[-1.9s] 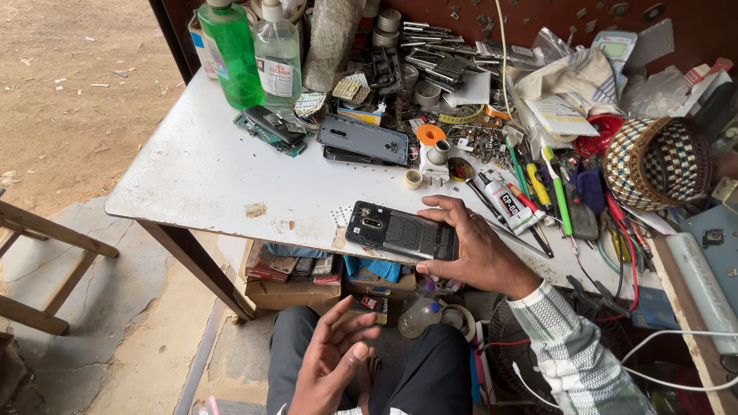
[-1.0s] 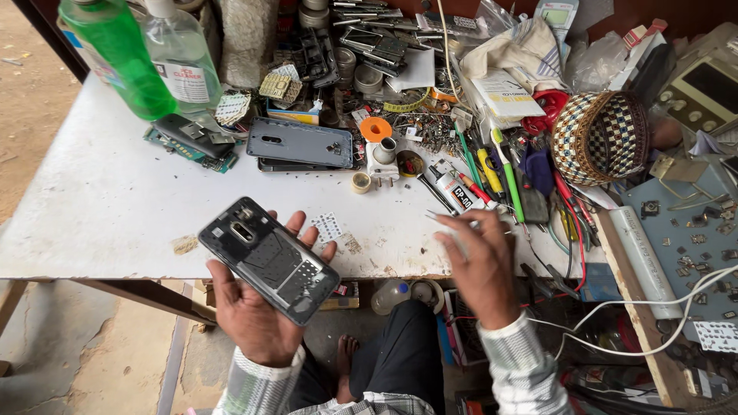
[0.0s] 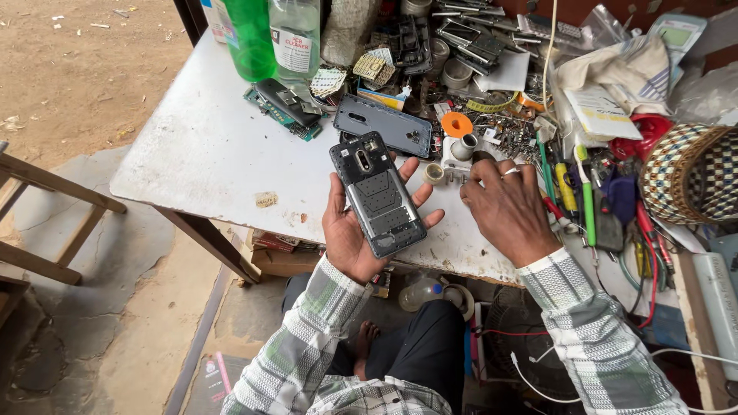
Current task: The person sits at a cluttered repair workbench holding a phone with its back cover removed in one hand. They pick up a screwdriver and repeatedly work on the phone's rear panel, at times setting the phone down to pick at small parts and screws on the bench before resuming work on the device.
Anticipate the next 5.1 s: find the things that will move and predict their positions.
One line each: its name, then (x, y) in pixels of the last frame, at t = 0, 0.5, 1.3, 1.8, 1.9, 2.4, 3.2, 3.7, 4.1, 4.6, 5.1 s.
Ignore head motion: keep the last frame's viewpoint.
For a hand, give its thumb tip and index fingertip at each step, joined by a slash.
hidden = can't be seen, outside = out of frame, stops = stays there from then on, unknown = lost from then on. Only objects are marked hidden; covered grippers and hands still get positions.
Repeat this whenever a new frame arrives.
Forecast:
black phone without back cover: (377, 194) (392, 189) (392, 187) (393, 188) (394, 187) (381, 187) stops
red-handled screwdriver: (555, 211) (555, 211) (555, 211) (555, 211) (555, 211) (555, 211) (555, 211) (557, 198) (557, 199) (505, 222) (489, 219)
left hand: (332, 175)/(390, 153) (346, 173)/(399, 147) (351, 174)/(405, 157) (348, 176)/(401, 158) (347, 176)/(400, 156) (335, 178)/(394, 156) (333, 180)/(386, 149) stops
right hand: (469, 199)/(473, 199) (469, 204)/(476, 201) (427, 230)/(433, 225) (432, 228)/(434, 220) (428, 235)/(432, 225) (575, 227)/(582, 214) (548, 195)/(558, 190) (558, 197)/(568, 205) (543, 178)/(540, 170) (494, 213)/(526, 177) (460, 215)/(536, 176)

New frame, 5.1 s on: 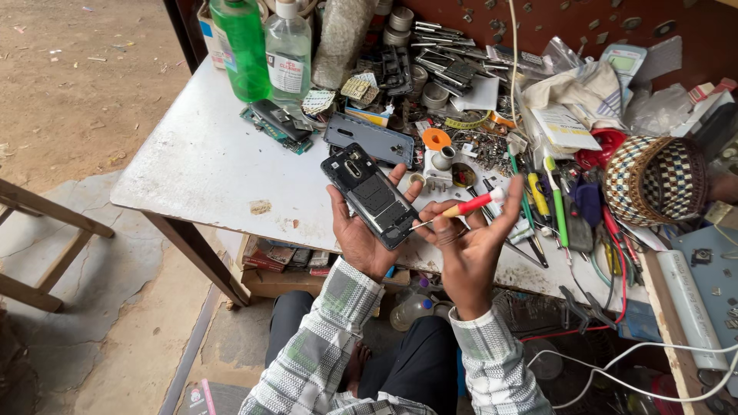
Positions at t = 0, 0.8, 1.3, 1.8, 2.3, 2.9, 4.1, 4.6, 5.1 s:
black phone without back cover: (370, 195) (370, 196) (369, 196) (370, 196) (367, 196) (385, 190) (369, 199) stops
red-handled screwdriver: (464, 209) (443, 222) (433, 222) (427, 220) (434, 216) (440, 207) (435, 214) stops
left hand: (328, 189)/(372, 159) (327, 191)/(371, 160) (327, 192)/(375, 164) (326, 191)/(374, 167) (325, 193)/(377, 169) (342, 187)/(393, 168) (325, 193)/(374, 165) (327, 195)/(379, 168) (324, 194)/(381, 165)
right hand: (442, 219)/(509, 181) (426, 232)/(469, 196) (410, 234)/(457, 200) (438, 216)/(449, 207) (422, 213)/(454, 209) (438, 201)/(466, 194) (430, 212)/(450, 201) (438, 216)/(454, 207) (423, 220)/(447, 192)

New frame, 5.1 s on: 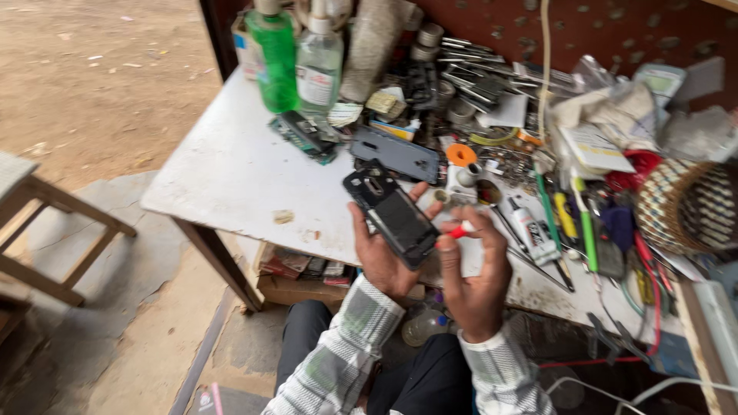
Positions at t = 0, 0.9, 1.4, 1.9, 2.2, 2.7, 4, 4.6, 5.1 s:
black phone without back cover: (392, 213) (329, 210) (325, 215) (324, 200) (325, 199) (327, 201) stops
red-handled screwdriver: (455, 233) (534, 272) (537, 250) (571, 244) (557, 251) stops
metal tweezers: (537, 269) (537, 269) (537, 269) (537, 269) (537, 269) (539, 258) (596, 182) (562, 174) (556, 174)
left hand: (345, 205)/(404, 179) (278, 185)/(323, 161) (281, 194)/(323, 173) (280, 199)/(331, 174) (280, 198)/(335, 174) (284, 199)/(336, 176) (289, 196)/(344, 163) (286, 203)/(342, 170) (293, 197)/(341, 170)
right hand: (446, 238)/(472, 210) (514, 274)/(528, 243) (522, 253)/(529, 221) (565, 259)/(571, 231) (549, 265)/(564, 243) (547, 288)/(554, 282) (597, 193)/(581, 194) (550, 180)/(552, 178) (546, 178)/(547, 180)

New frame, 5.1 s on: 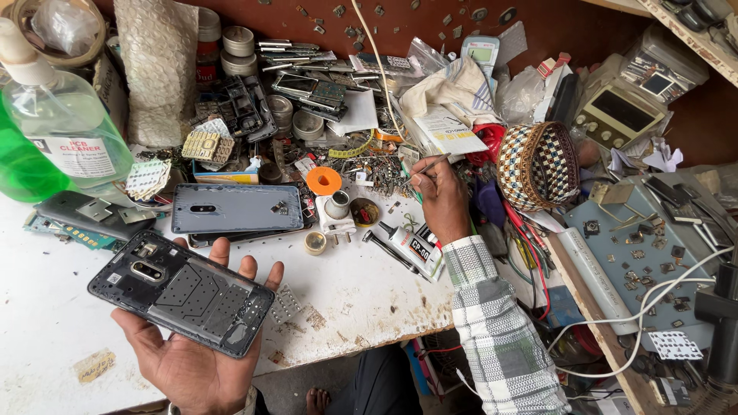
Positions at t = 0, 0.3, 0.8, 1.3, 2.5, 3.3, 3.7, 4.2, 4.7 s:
black phone without back cover: (181, 293) (182, 293) (186, 291) (190, 282) (218, 275) (220, 273) (209, 275) (216, 269) (220, 268)
metal tweezers: (424, 168) (424, 167) (432, 167) (460, 187) (341, 306) (374, 283) (375, 351) stops
black and silver precision screwdriver: (391, 252) (391, 252) (391, 252) (391, 252) (391, 252) (391, 252) (391, 252) (402, 232) (322, 254)
left hand: (111, 316)/(180, 243) (110, 315)/(182, 241) (114, 314)/(184, 242) (117, 305)/(187, 234) (150, 277)/(210, 222) (153, 281)/(214, 230) (139, 291)/(213, 231) (148, 287)/(227, 233) (151, 280)/(232, 227)
right hand: (416, 169)/(418, 170) (416, 169)/(419, 169) (424, 169)/(426, 164) (445, 184)/(449, 176) (350, 279)/(353, 266) (378, 251)/(376, 237) (400, 264)/(398, 245) (402, 237)/(411, 234) (312, 258)/(352, 197)

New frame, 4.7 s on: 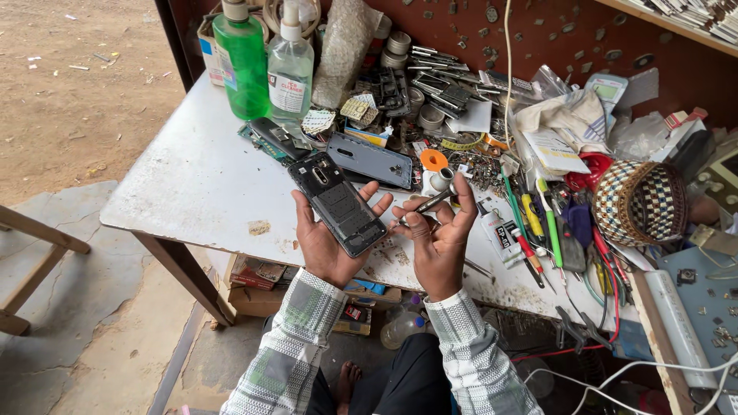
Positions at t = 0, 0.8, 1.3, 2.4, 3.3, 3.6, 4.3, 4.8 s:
black phone without back cover: (337, 204) (337, 204) (337, 203) (334, 205) (331, 203) (328, 203) (323, 204) (322, 207)
metal tweezers: (473, 265) (473, 265) (473, 265) (473, 265) (473, 265) (473, 265) (473, 265) (504, 203)
black and silver precision screwdriver: (426, 205) (419, 207) (415, 208) (408, 208) (404, 204) (400, 206) (475, 244) (474, 242)
left hand: (292, 196)/(354, 177) (293, 197)/(353, 179) (293, 197)/(352, 180) (285, 198)/(338, 173) (289, 193)/(341, 172) (284, 194)/(341, 181) (275, 202)/(338, 175) (275, 200)/(332, 176)
right hand: (410, 213)/(456, 176) (403, 218)/(441, 181) (398, 220)/(430, 183) (383, 216)/(428, 179) (394, 215)/(423, 175) (387, 217)/(416, 180) (477, 257)/(486, 254) (475, 243)/(476, 234)

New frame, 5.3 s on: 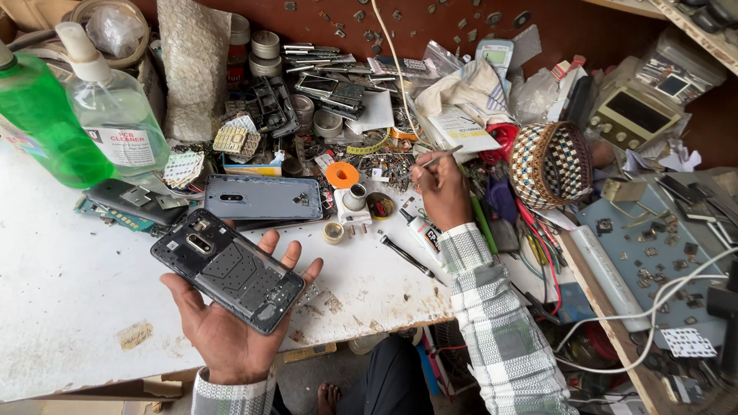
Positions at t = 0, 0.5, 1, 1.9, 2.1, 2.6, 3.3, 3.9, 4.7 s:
black phone without back cover: (228, 271) (225, 274) (224, 275) (226, 274) (226, 273) (225, 272) (244, 258) stops
metal tweezers: (436, 159) (427, 161) (426, 159) (425, 163) (431, 163) (444, 161) (481, 412) (312, 315) (312, 318)
left hand: (159, 283)/(229, 225) (157, 286)/(226, 230) (157, 288)/(223, 228) (156, 284)/(224, 227) (155, 284)/(226, 226) (154, 283)/(224, 223) (178, 265)/(246, 221) (180, 270)/(251, 221) (182, 267)/(255, 221)
right hand: (417, 169)/(423, 162) (409, 175)/(414, 170) (407, 173)/(412, 168) (411, 172)/(416, 166) (418, 170)/(421, 165) (421, 165)/(424, 166) (465, 367)/(462, 349) (325, 290)/(326, 277) (326, 289)/(328, 274)

